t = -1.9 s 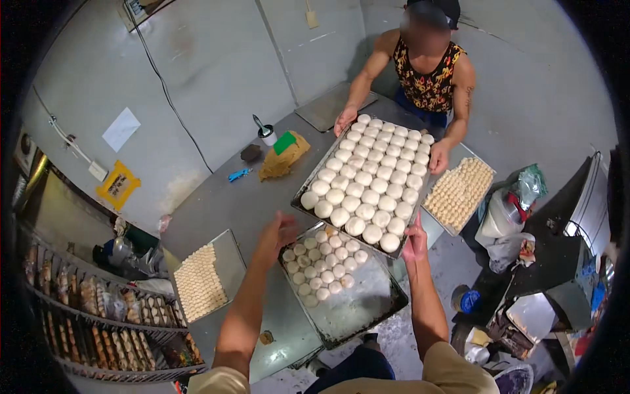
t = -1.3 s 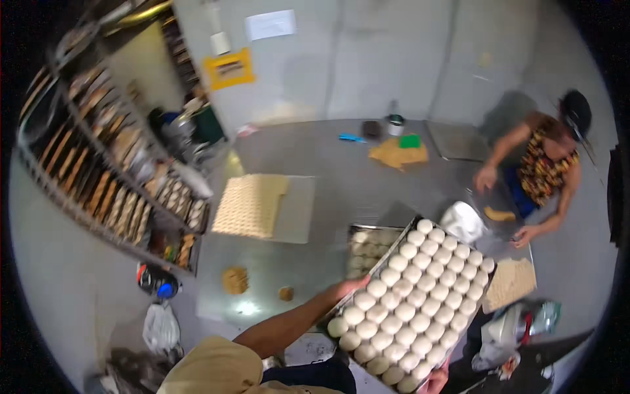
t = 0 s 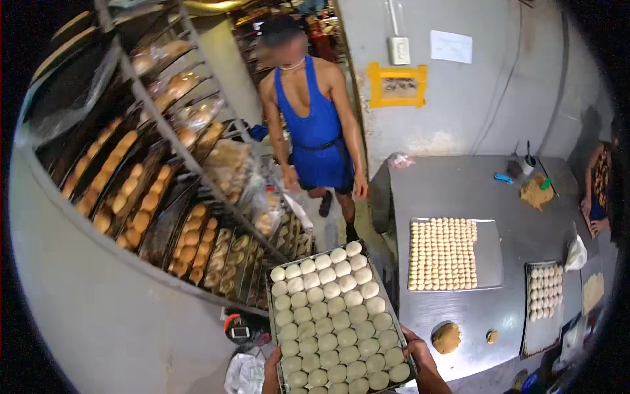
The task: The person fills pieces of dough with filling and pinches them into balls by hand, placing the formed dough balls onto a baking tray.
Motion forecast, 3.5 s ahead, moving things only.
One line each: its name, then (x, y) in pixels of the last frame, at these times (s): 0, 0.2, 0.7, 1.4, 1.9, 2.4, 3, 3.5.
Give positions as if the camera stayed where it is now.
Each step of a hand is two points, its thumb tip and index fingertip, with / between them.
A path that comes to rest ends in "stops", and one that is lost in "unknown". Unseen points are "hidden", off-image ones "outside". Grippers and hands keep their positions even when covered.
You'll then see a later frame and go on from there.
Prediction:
full baking tray of white dough balls: (337, 325) (351, 291) (323, 218) (427, 284) (427, 284) hidden hidden hidden
small round dough piece with filling: (492, 337) (492, 337) (492, 337) (492, 337) (458, 350) (484, 357) (507, 356) (479, 343)
left hand: (276, 346)/(290, 344) (290, 312)/(302, 312) (278, 233)/(298, 232) (361, 302)/(370, 302) (423, 353)/(426, 351) (468, 341)/(471, 334) (479, 340)/(479, 330) (469, 331)/(469, 328)
right hand: (406, 347)/(389, 320) (417, 339)/(405, 310) (394, 272)/(388, 254) (445, 334)/(447, 327) (451, 335)/(457, 333) (470, 339)/(470, 332) (482, 338)/(481, 331) (471, 329)/(470, 326)

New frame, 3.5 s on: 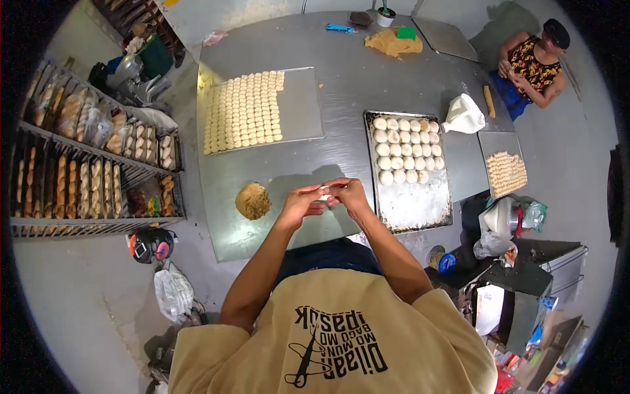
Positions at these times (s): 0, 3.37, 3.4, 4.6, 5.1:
small round dough piece with filling: (325, 194) (404, 191) (401, 189) (384, 193) (384, 193)
small round white dough piece: hidden hidden hidden (211, 182) (205, 209)
left hand: (323, 191)/(324, 189) (320, 230)/(323, 226) (319, 231)/(321, 227) (200, 231)/(203, 230) (206, 240)/(216, 233)
right hand: (325, 189)/(325, 186) (406, 194)/(412, 187) (405, 193)/(411, 186) (210, 186)/(212, 178) (214, 252)/(205, 246)

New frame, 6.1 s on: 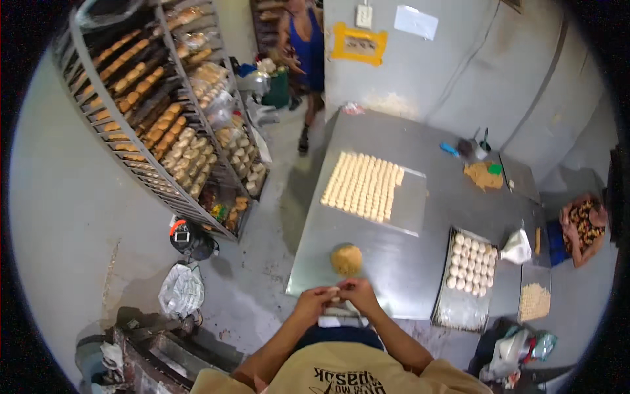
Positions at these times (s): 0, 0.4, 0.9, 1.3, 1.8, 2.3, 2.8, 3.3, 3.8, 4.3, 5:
small round white dough piece: (335, 292) (324, 297) (320, 298) (317, 285) (325, 287) (334, 294) (354, 274) (335, 265) (340, 268) (376, 265) (409, 265)
small lump of brown filling: hidden hidden hidden (363, 250) (370, 259) (363, 265) (386, 275) (393, 275) (400, 274) (405, 269) (411, 263)
left hand: (333, 290)/(337, 288) (323, 294)/(325, 292) (320, 295)/(321, 293) (317, 283)/(318, 281) (325, 285)/(326, 284) (334, 290)/(335, 290) (356, 271)/(356, 272) (336, 262)/(337, 262) (342, 264)/(342, 265) (378, 268)/(379, 264) (409, 264)/(409, 261)
right hand: (337, 293)/(338, 288) (343, 286)/(344, 281) (348, 261)/(344, 253) (364, 247)/(363, 245) (371, 264)/(378, 249) (368, 277)/(364, 268) (393, 258)/(390, 259) (363, 249)/(366, 254) (408, 260)/(398, 262) (424, 241)/(419, 261) (414, 271)/(417, 258)

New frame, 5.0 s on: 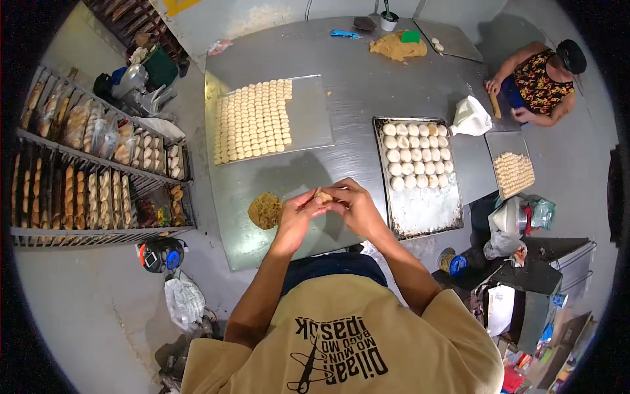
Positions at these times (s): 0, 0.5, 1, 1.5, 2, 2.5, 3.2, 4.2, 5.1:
small round white dough piece: (323, 199) (323, 200) (334, 211) (334, 200) (327, 206) (329, 206) stops
small lump of brown filling: (324, 196) (322, 197) (334, 208) (336, 197) (328, 202) hidden hidden hidden hidden
left hand: (321, 199)/(324, 192) (318, 204)/(320, 198) (330, 211)/(332, 199) (338, 206)/(340, 196) (327, 206)/(328, 197) (328, 200)/(329, 201) (334, 210)/(333, 202) (331, 217)/(334, 207) (291, 235)/(294, 229)
right hand: (330, 205)/(327, 189) (323, 205)/(321, 198) (338, 209)/(337, 200) (342, 207)/(335, 195) (329, 203)/(327, 196) (329, 205)/(330, 196) (332, 205)/(332, 200) (339, 209)/(334, 189) (333, 176)/(346, 159)

